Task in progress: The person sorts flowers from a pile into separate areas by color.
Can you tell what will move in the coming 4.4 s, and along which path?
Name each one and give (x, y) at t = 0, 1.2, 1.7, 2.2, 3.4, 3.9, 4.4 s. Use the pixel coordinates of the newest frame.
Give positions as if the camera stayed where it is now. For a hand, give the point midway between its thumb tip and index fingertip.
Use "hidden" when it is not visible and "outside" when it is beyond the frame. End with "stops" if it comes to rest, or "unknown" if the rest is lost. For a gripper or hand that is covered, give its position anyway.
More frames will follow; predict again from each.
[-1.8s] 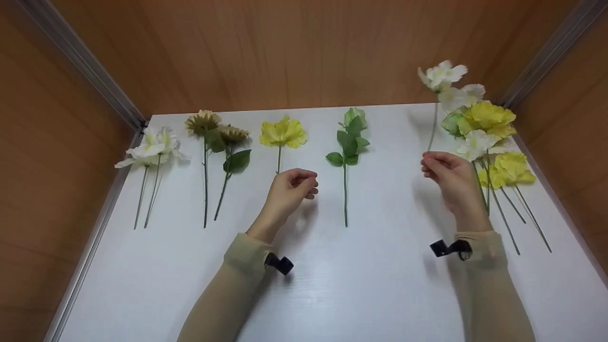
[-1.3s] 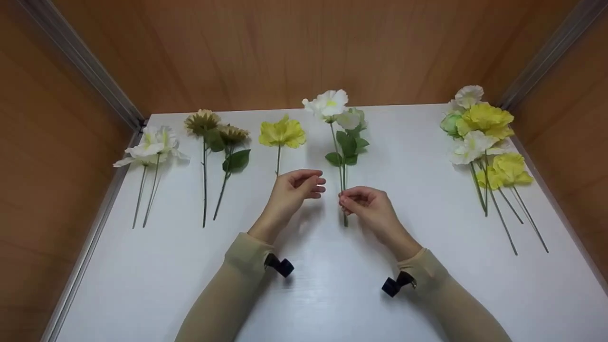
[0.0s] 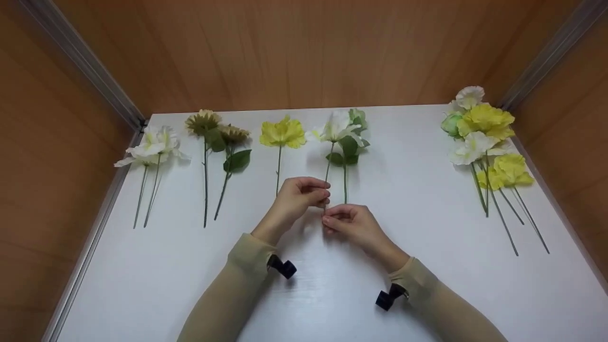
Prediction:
white flower: (333, 132) (145, 143) (161, 149) (161, 150) (156, 147) (133, 146) (133, 146)
yellow flower: (488, 121) (488, 121) (488, 121) (488, 121) (487, 120) (494, 111) (459, 80)
left hand: (323, 190) (138, 189) (143, 193) (150, 196) (149, 203) (143, 179) (165, 173)
right hand: (319, 221) (338, 210) (359, 196) (387, 181) (479, 193) (480, 184) (424, 167)

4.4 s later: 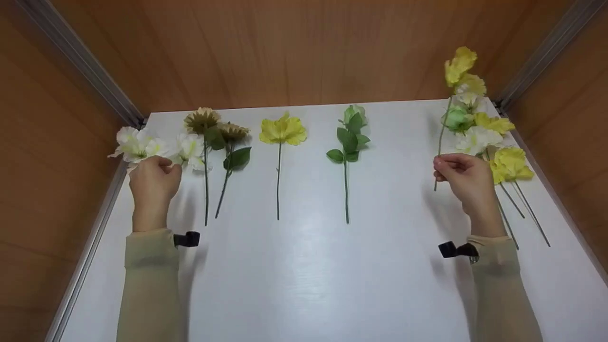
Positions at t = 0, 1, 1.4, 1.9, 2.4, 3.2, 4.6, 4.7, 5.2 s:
yellow flower: (460, 74) (409, 84) (368, 108) (327, 113) (317, 117) (294, 98) (302, 134) stops
white flower: (476, 142) (476, 142) (476, 142) (476, 142) (476, 142) (476, 142) (477, 144) (477, 143) (492, 129)
white flower: (189, 151) (163, 135) (178, 145) stops
left hand: (165, 171) (153, 188) (154, 194) (238, 162) (320, 182) (293, 169) (285, 195) (285, 194) (286, 188)
right hand: (424, 162) (397, 172) (368, 189) (331, 206) (321, 211) (351, 188) (493, 199) (492, 198) (487, 185)

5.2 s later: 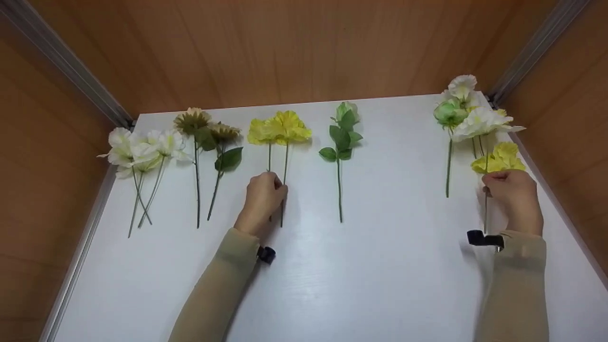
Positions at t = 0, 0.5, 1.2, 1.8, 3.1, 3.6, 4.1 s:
white flower: (485, 124) (460, 94) (323, 132) (300, 120) (261, 96) (139, 105) (130, 134)
left hand: (278, 188) (277, 174) (324, 187) (306, 177) (256, 167) (149, 168) (129, 191)
right hand: (481, 180) (436, 156) (327, 200) (311, 219) (365, 182) (476, 167) (474, 180)

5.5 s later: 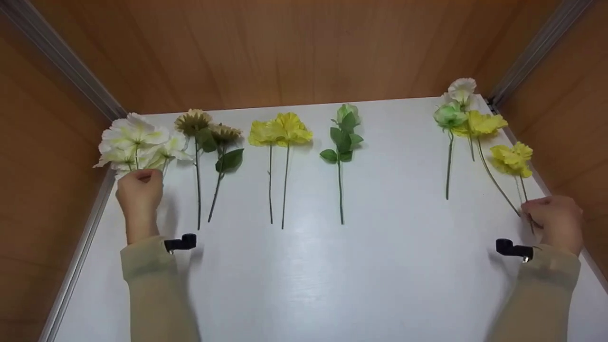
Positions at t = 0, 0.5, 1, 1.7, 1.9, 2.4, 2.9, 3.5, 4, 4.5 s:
yellow flower: hidden (428, 115) (328, 143) (321, 149) (315, 146) (324, 143) (327, 141) (273, 126) (268, 133) (268, 135)
left hand: (153, 172) (265, 169) (314, 190) (318, 195) (316, 193) (321, 201) (321, 200) (274, 177) (268, 183) (268, 189)

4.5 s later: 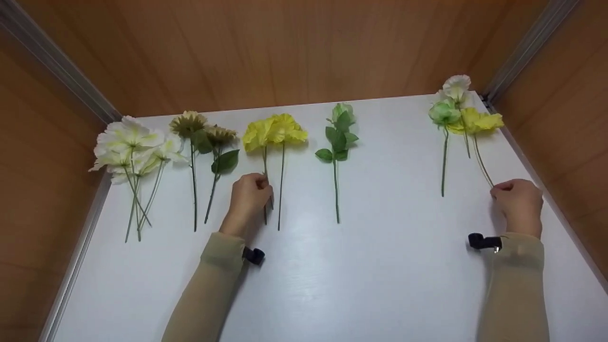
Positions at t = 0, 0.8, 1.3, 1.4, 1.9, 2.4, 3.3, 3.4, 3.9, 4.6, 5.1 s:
yellow flower: (479, 123) (491, 109) (441, 103) (426, 99) (364, 110) (331, 106) (323, 107) (320, 108) (292, 100) (281, 116) (280, 115)
left hand: (264, 189) (267, 193) (270, 191) (270, 191) (274, 194) (279, 184) (316, 191) (315, 190) (284, 174) (271, 180) (273, 182)
right hand: (492, 191) (474, 163) (420, 159) (411, 160) (367, 175) (333, 199) (308, 215) (309, 215) (343, 189) (456, 173) (468, 149)

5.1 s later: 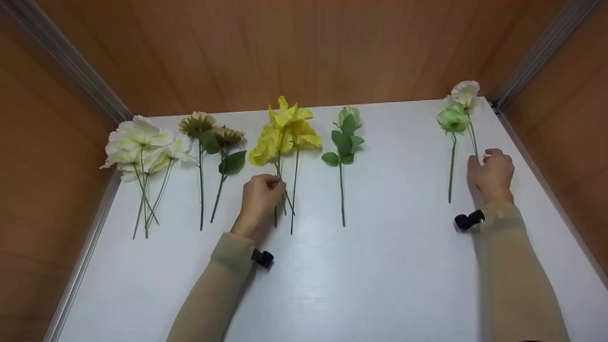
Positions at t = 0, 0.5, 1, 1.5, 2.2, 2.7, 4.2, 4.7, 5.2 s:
white flower: (465, 95) (467, 95) (469, 81) (346, 94) (318, 117) (314, 106) (130, 146) stops
pale green rose: (452, 121) (452, 121) (452, 121) (452, 121) (452, 121) (452, 121) (454, 121) (439, 90) (331, 91)
left hand: (279, 184) (278, 182) (277, 176) (305, 178) (317, 187) (292, 178) (132, 202) (204, 161) (314, 172)
right hand: (476, 155) (474, 156) (445, 143) (350, 174) (311, 209) (329, 200) (446, 185) (422, 158) (335, 188)

